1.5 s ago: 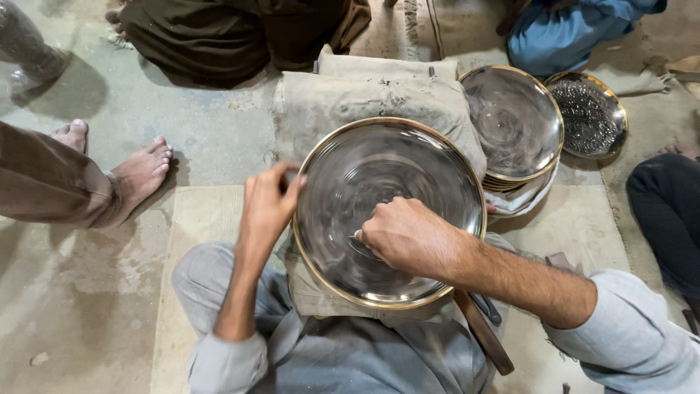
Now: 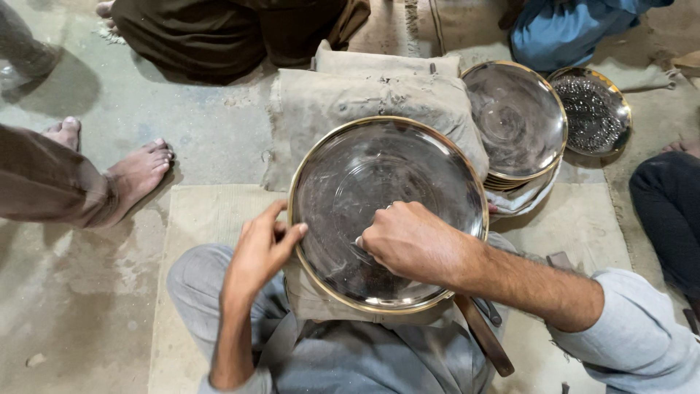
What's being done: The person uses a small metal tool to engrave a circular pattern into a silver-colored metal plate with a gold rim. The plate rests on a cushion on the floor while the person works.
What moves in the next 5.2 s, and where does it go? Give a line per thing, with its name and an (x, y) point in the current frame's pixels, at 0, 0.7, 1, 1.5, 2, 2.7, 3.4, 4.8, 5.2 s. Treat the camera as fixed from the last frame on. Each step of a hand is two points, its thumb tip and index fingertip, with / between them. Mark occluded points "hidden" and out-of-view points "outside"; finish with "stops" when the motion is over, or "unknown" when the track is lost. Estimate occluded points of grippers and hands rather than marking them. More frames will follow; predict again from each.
black-handled metal engraving tool: (362, 241) (368, 244) (367, 230) (365, 205) (367, 183) (356, 191) stops
left hand: (304, 227)/(295, 208) (301, 182)/(295, 166) (298, 173)/(290, 156) (351, 219)/(354, 201) (346, 211)/(343, 193) (345, 209)/(345, 191) (346, 209)/(346, 192) (273, 189)/(270, 177) (298, 193)/(298, 180)
right hand: (374, 250)/(381, 250) (372, 250)/(387, 249) (369, 239)/(372, 239) (341, 163)/(340, 159) (353, 152)/(368, 191) (348, 150)/(368, 185) (348, 149)/(372, 186) (349, 149)/(373, 186) (353, 141)/(371, 179)

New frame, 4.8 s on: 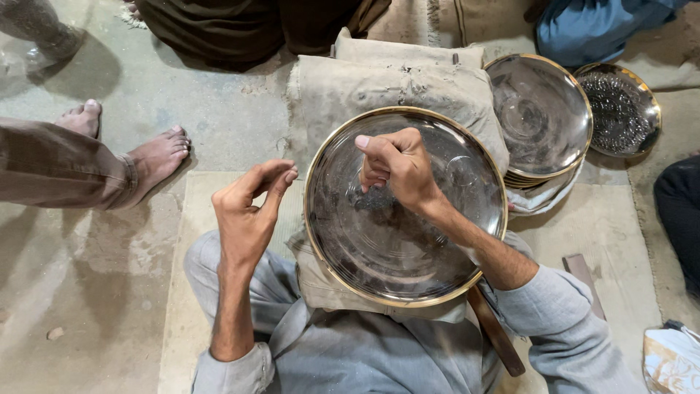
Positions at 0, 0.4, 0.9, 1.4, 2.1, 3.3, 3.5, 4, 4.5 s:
black-handled metal engraving tool: (372, 182) (373, 179) (373, 180) (372, 180) (373, 177) hidden hidden (370, 213) (368, 220)
left hand: (288, 177)/(286, 164) (313, 182)/(314, 168) (364, 196)/(365, 178) (361, 196)/(363, 180) (342, 185)/(343, 160) (322, 194)/(318, 176) (321, 212)/(304, 181) (316, 189)/(309, 160) (318, 200)/(307, 183)
right hand: (367, 139)/(389, 177) (371, 131)/(387, 171) (371, 137)/(390, 175) (369, 136)/(391, 174) (376, 132)/(387, 171) (376, 190)/(382, 190) (373, 199)/(386, 198) (384, 217)/(393, 223) (388, 231)/(394, 232)

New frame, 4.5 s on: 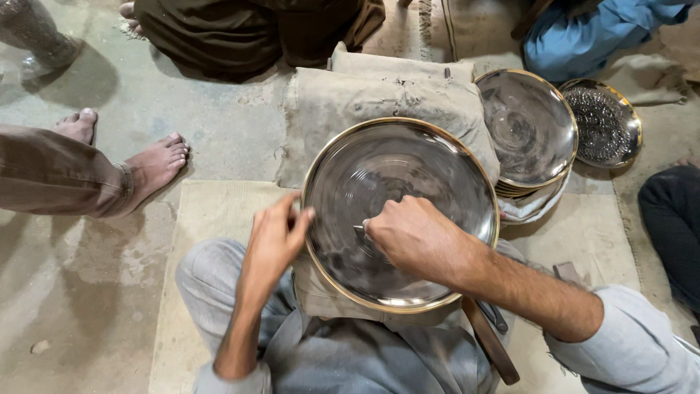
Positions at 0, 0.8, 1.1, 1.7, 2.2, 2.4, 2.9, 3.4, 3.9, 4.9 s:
black-handled metal engraving tool: (363, 228) (367, 234) (367, 234) (371, 237) (372, 239) (371, 238) (371, 240) (374, 241) (377, 243) (384, 246)
left hand: (313, 208)/(303, 192) (311, 196)/(301, 187) (311, 194)/(303, 183) (319, 168)/(311, 156) (314, 173)/(309, 160) (312, 200)/(288, 175) (314, 186)/(304, 177) (314, 177)/(309, 162) (314, 168)/(311, 154) (313, 174)/(308, 158)
right hand: (384, 239)/(390, 240) (385, 244)/(395, 245) (386, 244)/(396, 244) (382, 244)/(402, 247) (384, 244)/(397, 243) (389, 247)/(398, 243) (385, 249)/(394, 243) (391, 249)/(398, 244) (391, 249)/(400, 245) (401, 248)/(413, 246)

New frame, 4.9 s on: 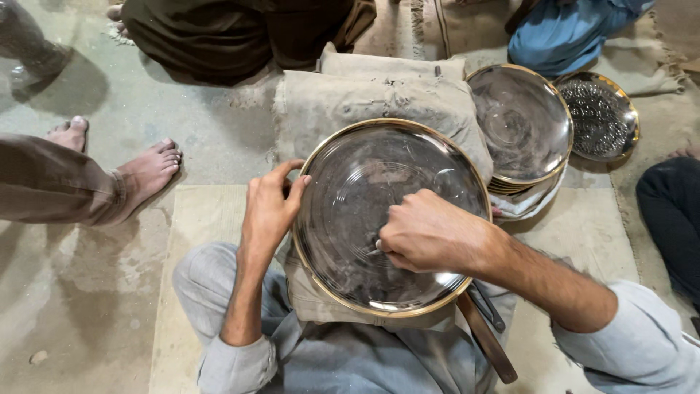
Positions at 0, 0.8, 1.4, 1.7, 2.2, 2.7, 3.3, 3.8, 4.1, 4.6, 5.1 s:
black-handled metal engraving tool: (378, 247) (377, 189) (394, 179) (396, 182) (400, 182) (395, 182) (395, 183) (398, 182) (397, 181) (391, 177) (378, 182)
left hand: (306, 176)/(300, 161) (356, 202)/(363, 184) (351, 197)/(345, 174) (325, 195)/(319, 176) (289, 210)/(287, 200) (281, 219)/(276, 212) (280, 223)/(276, 217) (279, 225)/(276, 220) (280, 225)/(276, 219) (337, 205)/(335, 181) (341, 202)/(344, 169)
right hand: (396, 249)/(408, 247) (373, 159)/(363, 143) (373, 161)/(376, 194) (373, 162)/(376, 196) (376, 163)/(384, 199) (371, 166)/(379, 198) (373, 166)/(377, 197) (374, 164)/(382, 196) (374, 163)/(380, 195) (366, 163)/(374, 195) (351, 165)/(364, 197)

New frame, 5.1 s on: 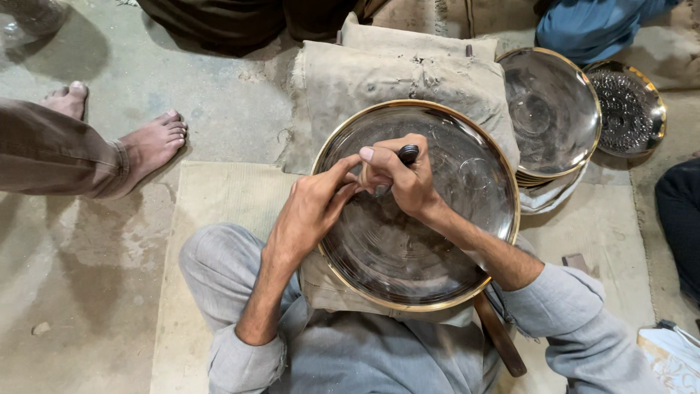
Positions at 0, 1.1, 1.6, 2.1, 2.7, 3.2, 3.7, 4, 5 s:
black-handled metal engraving tool: (397, 169) (426, 172) (423, 174) (423, 173) (416, 173) (416, 173) (423, 169) (397, 168) (396, 167)
left hand: (356, 187)/(362, 153) (388, 194)/(395, 159) (384, 193)/(391, 159) (365, 180)/(369, 145) (383, 191)/(387, 156) (361, 175)/(362, 142) (366, 189)/(368, 160) stops
right hand: (371, 149)/(382, 184) (406, 148)/(419, 185) (403, 151)/(414, 187) (400, 154)/(407, 189) (391, 155)/(394, 186) (390, 156)/(395, 186) (397, 151)/(405, 184) (373, 149)/(386, 181) (374, 150)/(386, 181)

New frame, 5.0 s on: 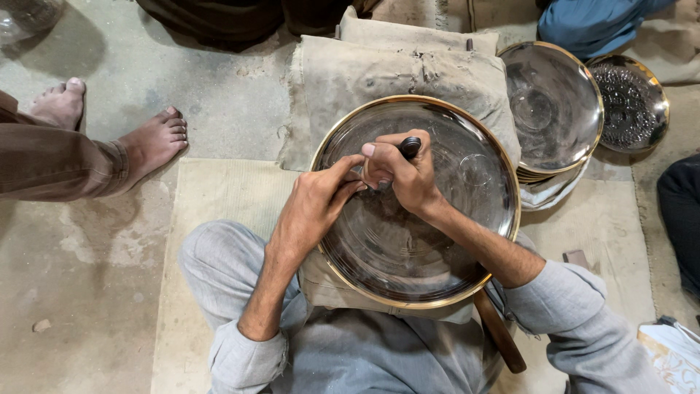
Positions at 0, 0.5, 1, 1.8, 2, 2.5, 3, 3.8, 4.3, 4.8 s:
black-handled metal engraving tool: (396, 163) (392, 162) (427, 168) (423, 172) (418, 172) (416, 172) (417, 172) (420, 166) (400, 164) (400, 164)
left hand: (362, 187)/(365, 158) (352, 180)/(353, 146) (388, 189)/(394, 154) (364, 176)/(369, 141) (377, 186)/(381, 151) (383, 187)/(386, 150) (368, 173)/(368, 133) (368, 185)/(369, 150) stops
right hand: (373, 147)/(386, 178) (366, 146)/(377, 177) (406, 146)/(414, 179) (398, 152)/(403, 186) (395, 152)/(400, 185) (393, 155)/(397, 185) (394, 156)/(400, 185) (398, 150)/(399, 182) (378, 148)/(391, 179) (377, 149)/(390, 179)

